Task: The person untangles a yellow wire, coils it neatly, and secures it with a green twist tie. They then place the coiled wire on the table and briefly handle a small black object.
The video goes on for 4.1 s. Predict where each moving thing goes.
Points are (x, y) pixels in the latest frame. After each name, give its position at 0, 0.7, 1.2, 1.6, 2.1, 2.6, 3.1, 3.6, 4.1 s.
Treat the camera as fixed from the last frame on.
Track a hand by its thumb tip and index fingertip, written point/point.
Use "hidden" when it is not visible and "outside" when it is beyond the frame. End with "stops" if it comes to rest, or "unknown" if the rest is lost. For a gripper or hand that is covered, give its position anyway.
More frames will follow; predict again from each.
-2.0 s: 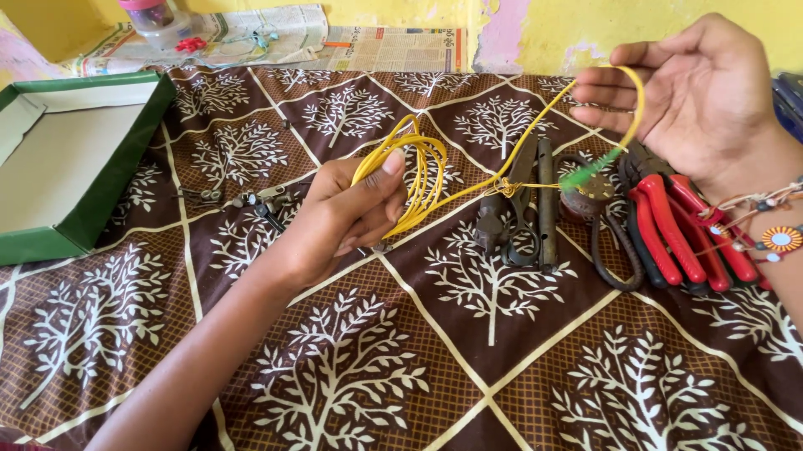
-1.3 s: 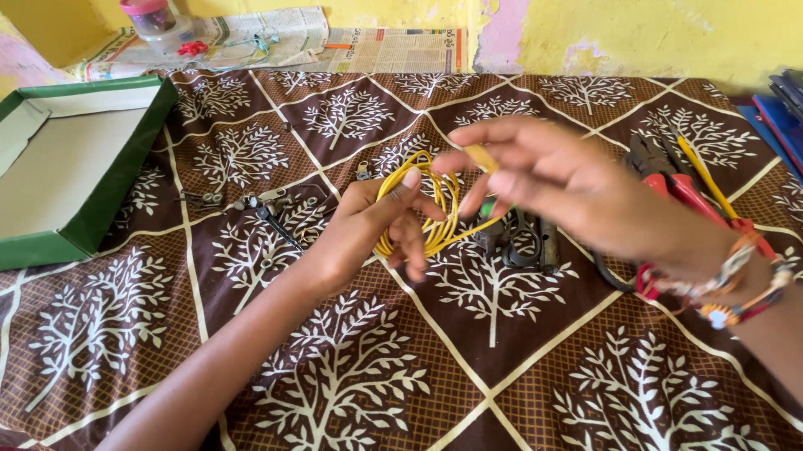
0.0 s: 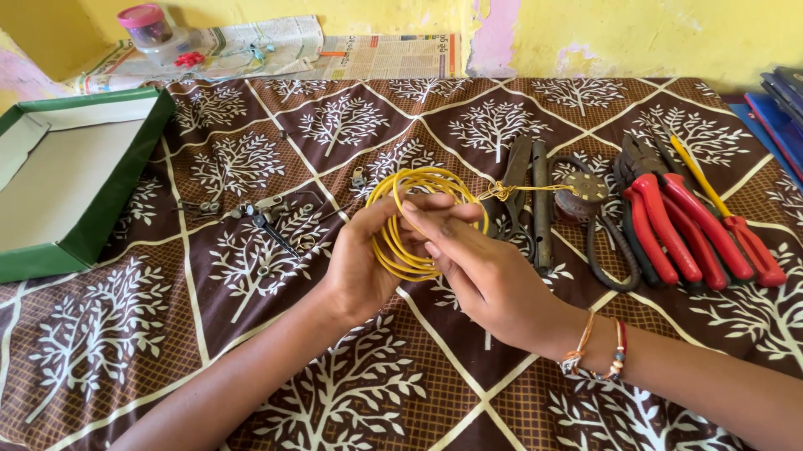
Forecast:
yellow cable with green connector: (424, 222) (398, 207) (408, 218) (400, 229) (406, 244) (412, 238) (412, 223) (410, 225) (400, 226)
left hand: (392, 188)/(446, 198) (351, 167)/(373, 195) (381, 173)/(389, 211) (373, 174)/(386, 216) (384, 179)/(394, 215) (367, 169)/(389, 201) (374, 181)/(409, 206) (374, 187)/(403, 212) (369, 186)/(393, 209)
right hand: (435, 258)/(407, 206) (425, 272)/(403, 249) (449, 238)/(438, 222) (430, 260)/(416, 235) (414, 320)/(403, 272) (409, 337)/(413, 266) (423, 334)/(428, 301) (408, 410)/(418, 369) (436, 446)/(415, 440)

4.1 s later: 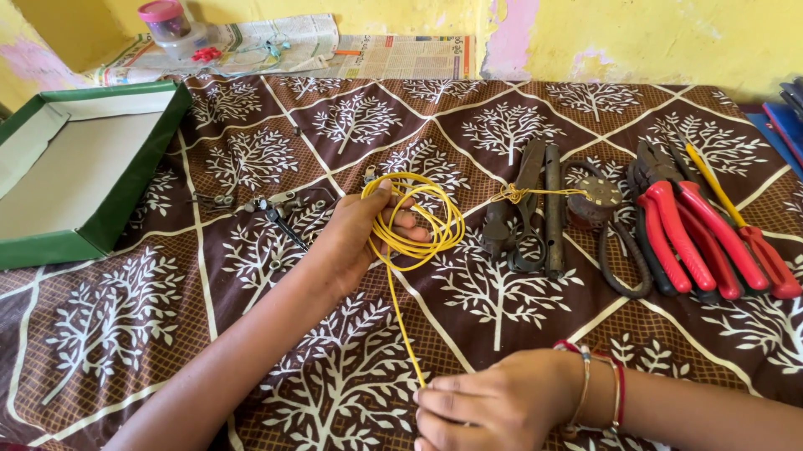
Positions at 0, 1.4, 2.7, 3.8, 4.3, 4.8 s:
yellow cable with green connector: (415, 219) (418, 236) (401, 222) (413, 219) (419, 220) (422, 227)
left hand: (385, 179)/(407, 202) (405, 192)/(416, 218) (382, 182)/(392, 204) (404, 183)/(419, 213) (415, 188)/(425, 220) (420, 199)/(423, 226)
right hand: (445, 436)/(425, 429) (435, 287)/(423, 270) (453, 268)/(457, 261) (516, 205)/(502, 197) (473, 254)/(473, 249) (453, 241)/(441, 224)

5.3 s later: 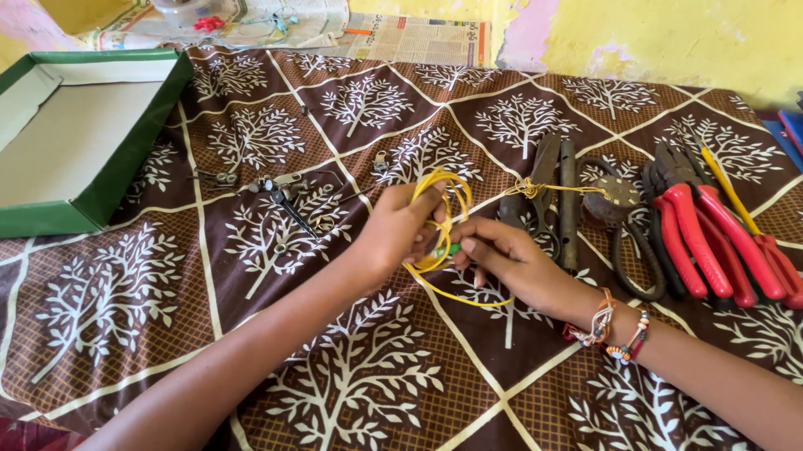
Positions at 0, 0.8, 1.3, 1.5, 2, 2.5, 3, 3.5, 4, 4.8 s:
yellow cable with green connector: (439, 222) (468, 230) (440, 221) (435, 219) (382, 188) (325, 158) (328, 148) (335, 148) (332, 137) (434, 145)
left hand: (437, 185)/(436, 219) (463, 244)/(461, 247) (437, 186)/(429, 221) (433, 182)/(426, 218) (370, 143)/(375, 174) (301, 112)/(322, 136) (290, 125)/(301, 135) (304, 124)/(309, 127) (304, 112)/(296, 102) (392, 118)/(408, 145)
right hand: (468, 243)/(451, 241) (444, 306)/(436, 269) (451, 265)/(451, 235) (454, 261)/(447, 253) (442, 294)/(429, 253) (444, 324)/(419, 299) (471, 338)/(437, 316) (465, 392)/(442, 394) outside/(480, 439) (587, 183)/(584, 101)

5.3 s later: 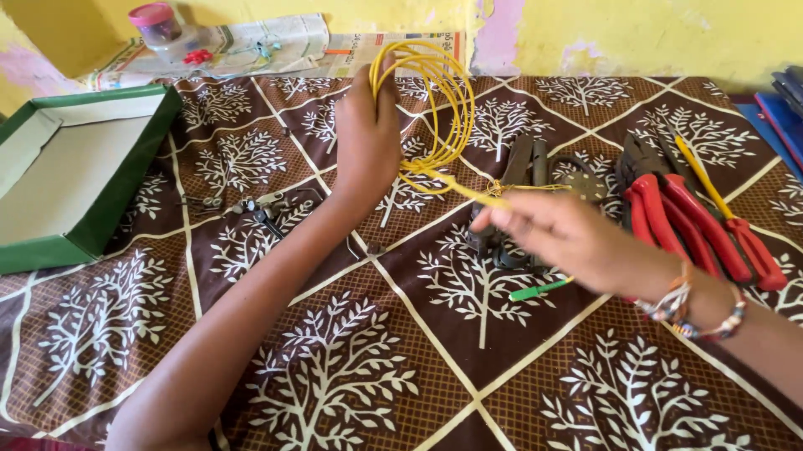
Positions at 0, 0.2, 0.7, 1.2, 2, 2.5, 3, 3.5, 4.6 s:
yellow cable with green connector: (427, 109) (409, 86) (422, 86) (477, 213) (538, 241) (547, 279) (530, 311) (486, 222) (483, 208)
left hand: (386, 75)/(392, 88) (371, 47)/(381, 38) (401, 56)/(397, 71) (471, 132)/(513, 121) (555, 202)/(564, 229) (552, 228)/(557, 254) (541, 242)/(521, 268) (471, 163)/(480, 190) (463, 134)/(453, 171)
right hand: (502, 219)/(483, 230) (480, 258)/(473, 256) (496, 235)/(490, 237) (539, 155)/(519, 166) (586, 113)/(572, 144) (615, 97)/(619, 128) (583, 101)/(581, 136) (585, 97)/(571, 98) (570, 122)/(556, 99)

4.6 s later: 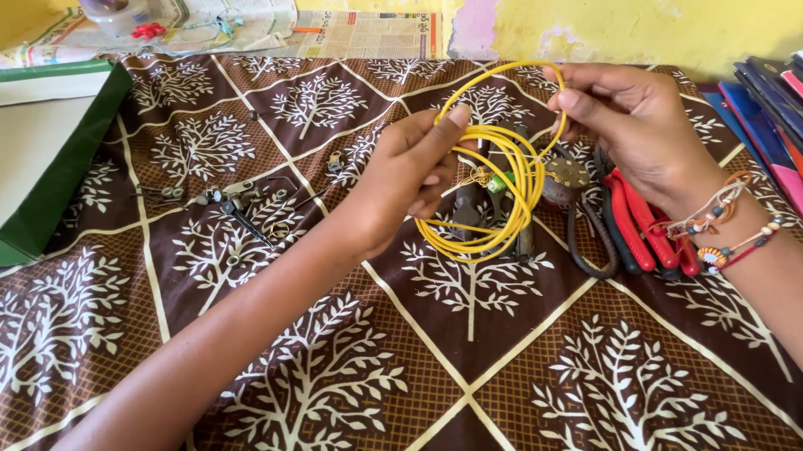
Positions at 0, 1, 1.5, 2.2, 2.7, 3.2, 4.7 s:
yellow cable with green connector: (479, 192) (440, 183) (445, 160) (438, 163) (432, 159) (413, 158) (417, 159)
left hand: (462, 111)/(450, 153) (410, 98)/(428, 140) (360, 118)/(380, 130) (433, 184)/(405, 136) (433, 184)/(401, 128) (426, 180)/(408, 134) (244, 192)/(241, 180)
right hand: (569, 102)/(553, 78) (477, 195)/(471, 140) (449, 138)/(457, 157) (440, 133)/(447, 96) (458, 158)/(453, 136) (419, 153)/(420, 137) (314, 227)/(298, 194)

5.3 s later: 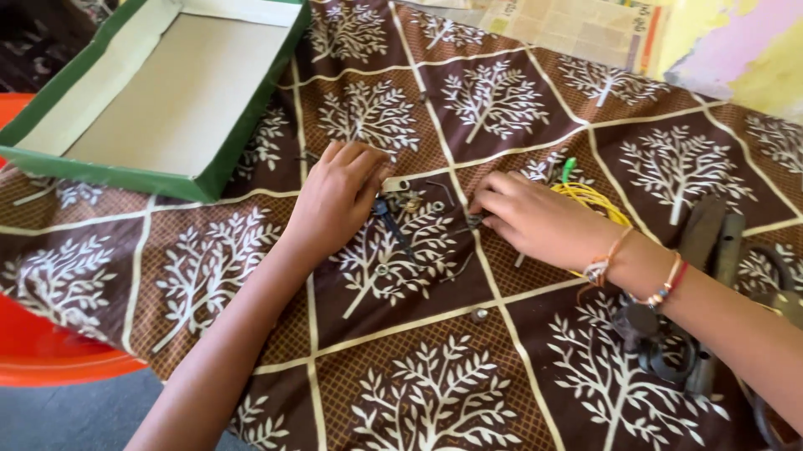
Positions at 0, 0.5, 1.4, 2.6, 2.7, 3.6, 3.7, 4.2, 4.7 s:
small black pointed tool: (391, 225) (384, 225) (395, 175) (679, 364) (691, 374) (706, 382) (712, 383) (663, 370) (651, 367)
thin black rod: (300, 163) (300, 163) (300, 146) hidden hidden (647, 378) (628, 345) (713, 414) (691, 393)
metal zipper slider: (474, 218) (434, 280) (452, 290) stops
left hand: (383, 177)/(379, 166) (360, 211)/(369, 183) (329, 138)/(334, 140) (703, 404)/(687, 399) (705, 414)/(685, 404) (661, 370)/(655, 372) (640, 349)/(635, 357) (680, 421)/(656, 397) (664, 403)/(633, 401)
right hand: (493, 222)/(486, 206) (465, 273)/(436, 249) (411, 198)/(401, 176) (749, 434)/(783, 388) (744, 449)/(796, 407) (739, 440)/outside (744, 440)/outside (682, 433)/(709, 381) (670, 435)/(698, 378)

